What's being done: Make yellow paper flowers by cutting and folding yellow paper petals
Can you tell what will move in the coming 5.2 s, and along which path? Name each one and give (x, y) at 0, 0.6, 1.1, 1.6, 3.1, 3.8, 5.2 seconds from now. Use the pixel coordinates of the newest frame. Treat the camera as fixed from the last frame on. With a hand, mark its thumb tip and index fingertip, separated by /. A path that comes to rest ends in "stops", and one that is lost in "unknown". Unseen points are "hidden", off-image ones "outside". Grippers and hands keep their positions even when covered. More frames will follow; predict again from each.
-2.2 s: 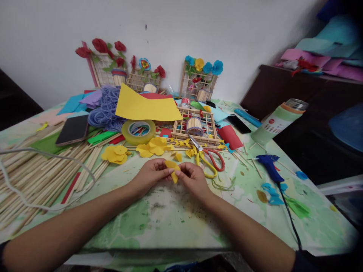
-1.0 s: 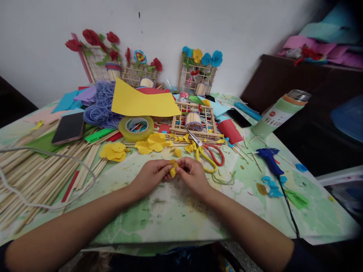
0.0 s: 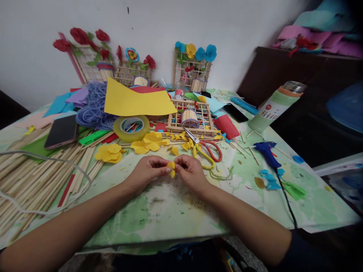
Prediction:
yellow paper flower cutout: (172, 168) (171, 166) (170, 163) (169, 160) (171, 165) (163, 155) (154, 151)
scissors with yellow and red handles: (200, 146) (200, 146) (200, 146) (200, 146) (200, 146) (197, 145) (174, 163)
left hand: (172, 170)/(171, 166) (171, 165)/(169, 166) (171, 163)/(169, 170) (172, 162)/(170, 169) (173, 170)/(170, 177) (164, 154)/(161, 155) (159, 152)/(154, 148)
right hand: (174, 165)/(173, 166) (171, 168)/(171, 160) (173, 164)/(174, 156) (172, 164)/(172, 170) (174, 162)/(173, 169) (197, 152)/(202, 143) (170, 172)/(174, 156)

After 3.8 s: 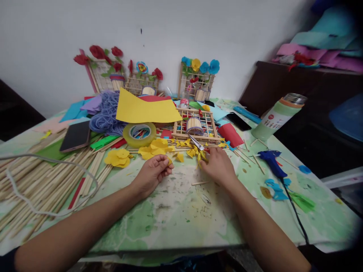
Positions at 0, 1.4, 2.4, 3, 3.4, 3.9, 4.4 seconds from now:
yellow paper flower cutout: (170, 161) (161, 157) (162, 157) stops
scissors with yellow and red handles: (202, 152) (181, 169) (181, 171) (182, 171) (182, 171) (187, 164) (184, 169)
left hand: (172, 161)/(168, 161) (166, 158)/(162, 154) (168, 160)/(165, 156) (167, 160)/(166, 157) (166, 160)/(166, 160) (165, 154)/(163, 155) (165, 157)/(164, 156)
right hand: (202, 159)/(206, 150) (176, 178)/(180, 162) (176, 180)/(179, 164) (178, 180)/(180, 164) (179, 180)/(180, 166) (182, 174)/(185, 160) (180, 179)/(182, 163)

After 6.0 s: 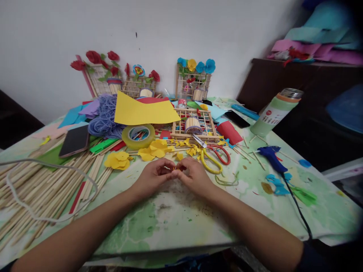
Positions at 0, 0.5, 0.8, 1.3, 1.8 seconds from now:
right hand: (175, 169)/(178, 172) (177, 172)/(176, 171) (176, 174)/(175, 175) (179, 172)/(183, 177) (181, 166)/(183, 175)

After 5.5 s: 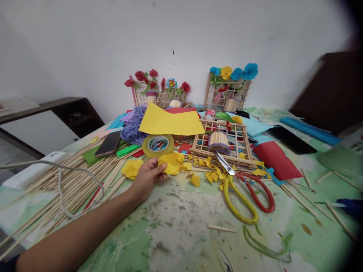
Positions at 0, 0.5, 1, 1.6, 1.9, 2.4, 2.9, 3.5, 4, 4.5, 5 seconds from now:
yellow paper flower cutout: (170, 164) (184, 197) (178, 191) (178, 197) (180, 199) (179, 196) (177, 195) (181, 194) (177, 195) (178, 202) (180, 204)
left hand: (169, 166)/(168, 164) (179, 195)/(186, 192) (177, 193)/(179, 189) (183, 206)/(182, 194) (180, 200)/(182, 195) (180, 193)/(181, 189) (179, 191)/(181, 188) (177, 193)/(181, 190) (173, 185)/(179, 188) (180, 196)/(183, 189) (180, 201)/(186, 196)

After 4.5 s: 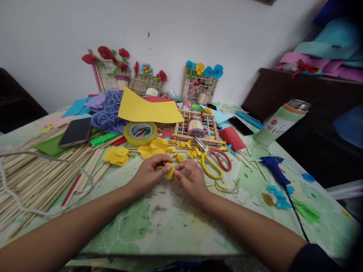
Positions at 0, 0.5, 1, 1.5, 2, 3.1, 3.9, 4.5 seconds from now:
yellow paper flower cutout: (170, 172) (173, 173) (174, 169) (172, 174) (171, 168) (166, 165) stops
scissors with yellow and red handles: (208, 155) (208, 155) (208, 155) (208, 155) (208, 155) (211, 150) (190, 171) (190, 172)
left hand: (172, 167)/(173, 162) (173, 170)/(177, 167) (175, 171)/(178, 169) (175, 168)/(176, 169) (174, 170)/(173, 168) (169, 160)/(168, 162) (170, 162)/(168, 163) (169, 164)/(168, 165)
right hand: (175, 171)/(175, 173) (175, 169)/(175, 164) (174, 167)/(176, 169) (175, 167)/(176, 171) (174, 169)/(176, 171) (215, 161)/(219, 148) (189, 185)/(189, 164) (191, 185)/(186, 165)

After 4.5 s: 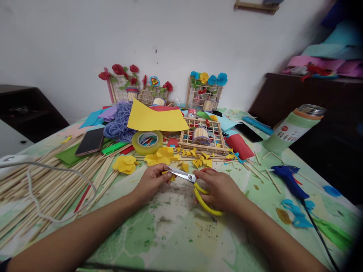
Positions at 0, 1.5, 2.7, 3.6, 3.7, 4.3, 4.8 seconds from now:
yellow paper flower cutout: (171, 176) (169, 173) (184, 191) (185, 188) (185, 188) stops
scissors with yellow and red handles: (195, 182) (196, 180) (218, 165) stops
left hand: (173, 173)/(173, 174) (174, 170)/(172, 170) (184, 181)/(188, 176) (184, 180)/(189, 180) (185, 183)/(190, 180) (188, 191)/(190, 180) (187, 190)/(189, 179)
right hand: (196, 196)/(191, 175) (197, 192)/(194, 169) (182, 200)/(181, 189) (183, 194)/(184, 186) (184, 193)/(185, 186) (189, 191)/(187, 184) (194, 183)/(191, 183)

